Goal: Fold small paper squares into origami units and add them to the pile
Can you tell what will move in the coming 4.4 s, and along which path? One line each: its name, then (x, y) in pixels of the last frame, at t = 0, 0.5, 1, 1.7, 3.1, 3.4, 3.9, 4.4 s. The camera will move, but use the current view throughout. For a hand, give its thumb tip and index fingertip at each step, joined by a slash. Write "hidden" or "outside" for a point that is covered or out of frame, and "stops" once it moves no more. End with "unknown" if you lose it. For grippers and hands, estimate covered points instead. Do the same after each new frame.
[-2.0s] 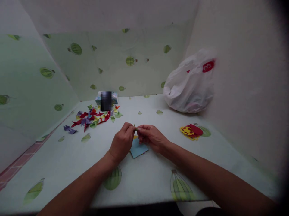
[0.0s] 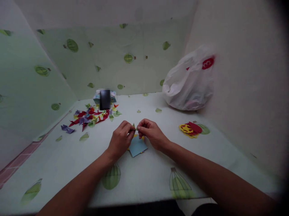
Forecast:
green origami unit: (134, 128) (134, 128) (133, 128) (104, 122) hidden hidden hidden hidden
light blue paper square: (137, 147) (137, 147) (137, 147) (137, 147) (132, 146) (134, 141) (134, 132) (133, 134)
left hand: (133, 130)/(135, 132) (133, 130)/(135, 133) (133, 130)/(133, 132) (105, 124)/(106, 123) (133, 127)/(134, 129) (131, 124)/(132, 127) (130, 129)/(131, 133) (130, 131)/(132, 134)
right hand: (136, 128)/(141, 129) (136, 128)/(140, 126) (139, 124)/(142, 122) (140, 124)/(142, 124) (138, 151)/(136, 146) (139, 136)/(141, 142) (138, 131)/(138, 135) (138, 131)/(134, 134)

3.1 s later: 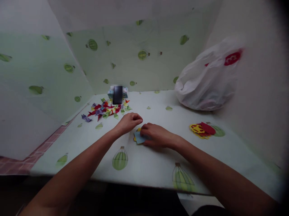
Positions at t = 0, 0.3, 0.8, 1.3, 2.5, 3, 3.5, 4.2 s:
light blue paper square: (140, 137) (142, 133) (142, 125) (142, 126) (143, 134) stops
left hand: (142, 121)/(142, 123) (140, 118)/(141, 121) (139, 122)/(140, 126) (139, 124)/(140, 127) (139, 130)/(141, 132) stops
right hand: (145, 143)/(144, 139) (146, 129)/(149, 135) (146, 125)/(146, 128) (146, 125)/(143, 127) (143, 133)/(147, 137) (144, 135)/(145, 137) stops

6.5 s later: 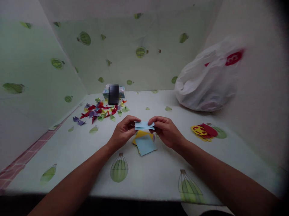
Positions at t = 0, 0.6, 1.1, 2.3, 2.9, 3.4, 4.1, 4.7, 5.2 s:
left hand: (139, 129)/(140, 122) (138, 124)/(138, 125) (138, 124)/(138, 125) (140, 125)/(139, 125) (139, 125)/(138, 126) (141, 126)/(140, 127) (140, 125)/(140, 128) (143, 128)/(141, 131) (143, 131)/(141, 134)
right hand: (152, 126)/(150, 125) (147, 124)/(150, 123) (148, 123)/(151, 123) (147, 124)/(150, 126) (146, 125)/(148, 119) (147, 125)/(148, 129) (147, 124)/(147, 129) (146, 127)/(147, 132) (145, 129)/(147, 133)

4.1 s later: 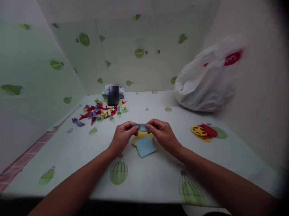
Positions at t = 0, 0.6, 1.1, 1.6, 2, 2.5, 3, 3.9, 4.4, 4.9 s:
light blue paper square: (142, 127) (142, 131) (142, 132) (140, 131) (141, 130) (142, 131) (140, 130) (141, 134) (139, 129) (141, 131)
left hand: (140, 126)/(140, 129) (142, 129)/(141, 132) (143, 132)/(140, 136) (142, 129)/(137, 134) (141, 129)/(136, 134) (143, 130)/(136, 135) (140, 129)/(134, 134) (141, 128)/(136, 134) (137, 124)/(133, 131) (141, 129)/(139, 132)
right hand: (146, 125)/(146, 130) (145, 128)/(147, 133) (144, 130)/(147, 134) (143, 127)/(149, 134) (140, 130)/(143, 134) (142, 127)/(147, 136) (140, 131)/(145, 138) (143, 131)/(149, 136) (144, 123)/(148, 129) (143, 129)/(148, 130)

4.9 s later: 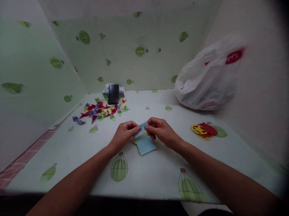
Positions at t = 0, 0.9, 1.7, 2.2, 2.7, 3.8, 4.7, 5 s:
left hand: (142, 127)/(139, 130) (141, 127)/(140, 126) (140, 127)/(139, 126) stops

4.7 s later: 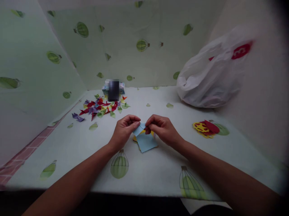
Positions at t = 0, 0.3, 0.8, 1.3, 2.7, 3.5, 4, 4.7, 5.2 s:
light blue paper square: (140, 129) (140, 129) (141, 131) (145, 123) (144, 131) (144, 130) stops
left hand: (141, 122)/(140, 121) (141, 124)/(139, 122) (141, 123)/(139, 120) (141, 124)/(141, 124) (143, 127)/(140, 128) (143, 123)/(141, 129) (145, 127)/(141, 128) (140, 125)/(139, 120) (140, 123)/(138, 119)
right hand: (148, 126)/(147, 127) (145, 123)/(144, 125) (144, 125)/(147, 129) (145, 121)/(145, 128) (145, 127)/(145, 126) (146, 127)/(145, 126) (144, 126)/(146, 126) (146, 127)/(146, 126) (145, 129)/(143, 128)

